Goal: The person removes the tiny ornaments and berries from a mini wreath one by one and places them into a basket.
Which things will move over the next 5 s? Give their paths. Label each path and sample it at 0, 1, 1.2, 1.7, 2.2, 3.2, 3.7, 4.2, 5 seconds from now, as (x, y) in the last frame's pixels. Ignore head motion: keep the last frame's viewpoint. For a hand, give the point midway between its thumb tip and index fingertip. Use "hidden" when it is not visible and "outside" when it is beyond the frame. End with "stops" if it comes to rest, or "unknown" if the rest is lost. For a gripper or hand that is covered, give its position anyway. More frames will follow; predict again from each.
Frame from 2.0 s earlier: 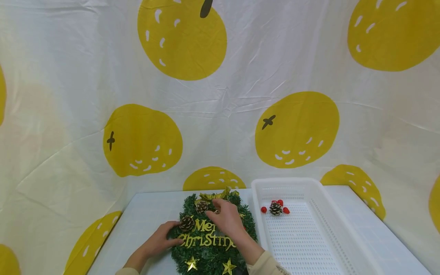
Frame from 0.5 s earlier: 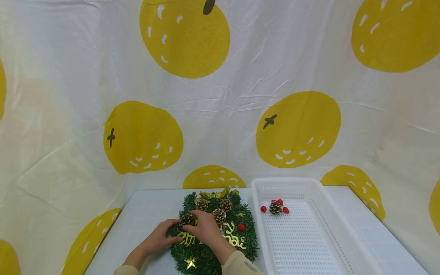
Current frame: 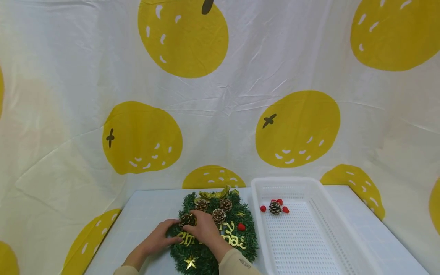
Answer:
small brown pine cone: (186, 221) (186, 221) (186, 221) (186, 220) (189, 217) (207, 196) (219, 187) (230, 182) (246, 180)
right hand: (184, 222) (183, 223) (182, 223) (182, 223) (187, 218) (203, 196) (215, 185) (227, 180) (244, 178)

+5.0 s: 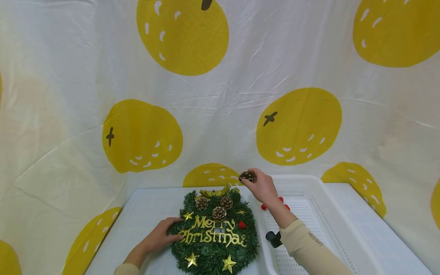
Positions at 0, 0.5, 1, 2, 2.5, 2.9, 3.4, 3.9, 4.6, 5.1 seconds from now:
small brown pine cone: (247, 178) (256, 180) (264, 183) (284, 191) (288, 195) (289, 196) (289, 196) (290, 197) stops
right hand: (245, 177) (255, 178) (263, 183) (285, 192) (291, 197) (292, 199) (292, 200) (292, 199) (286, 189) (270, 182)

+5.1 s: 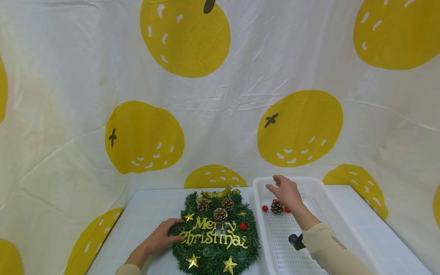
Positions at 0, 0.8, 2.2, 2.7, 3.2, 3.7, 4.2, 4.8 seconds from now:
right hand: (271, 183) (246, 176) (220, 196) (215, 201) (215, 208) (215, 214) stops

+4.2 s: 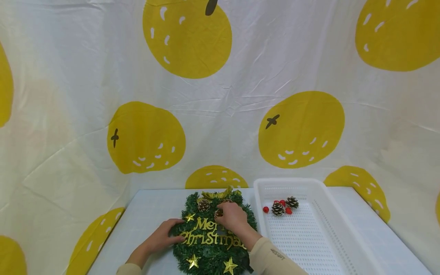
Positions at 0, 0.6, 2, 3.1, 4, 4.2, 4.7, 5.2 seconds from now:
small brown pine cone: (219, 214) (218, 214) (225, 201) (229, 192) (247, 179) (250, 178) (261, 178) (283, 182)
right hand: (215, 216) (215, 216) (220, 204) (222, 191) (240, 178) (244, 177) (257, 176) (280, 180)

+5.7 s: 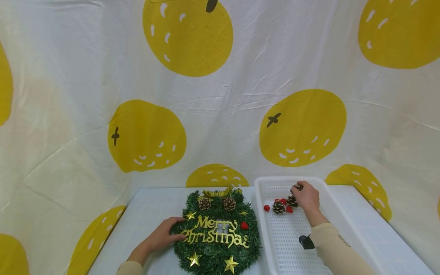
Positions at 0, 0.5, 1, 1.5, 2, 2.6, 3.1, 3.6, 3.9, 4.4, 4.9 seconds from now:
small brown pine cone: (298, 188) (304, 193) (306, 197) (306, 198) hidden hidden (307, 203) stops
right hand: (298, 187) (306, 194) (308, 198) (307, 199) (306, 194) (291, 183) (269, 174) (252, 174) (245, 175) (234, 180) (228, 187)

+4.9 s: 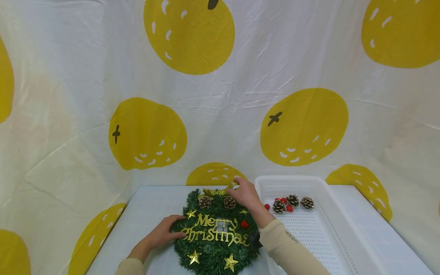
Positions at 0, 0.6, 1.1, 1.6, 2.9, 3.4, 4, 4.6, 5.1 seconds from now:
small brown pine cone: (230, 202) (230, 202) (229, 201) hidden (232, 188) (235, 181) (241, 178) (251, 175) (261, 175)
right hand: (228, 186) (228, 196) (228, 202) unknown

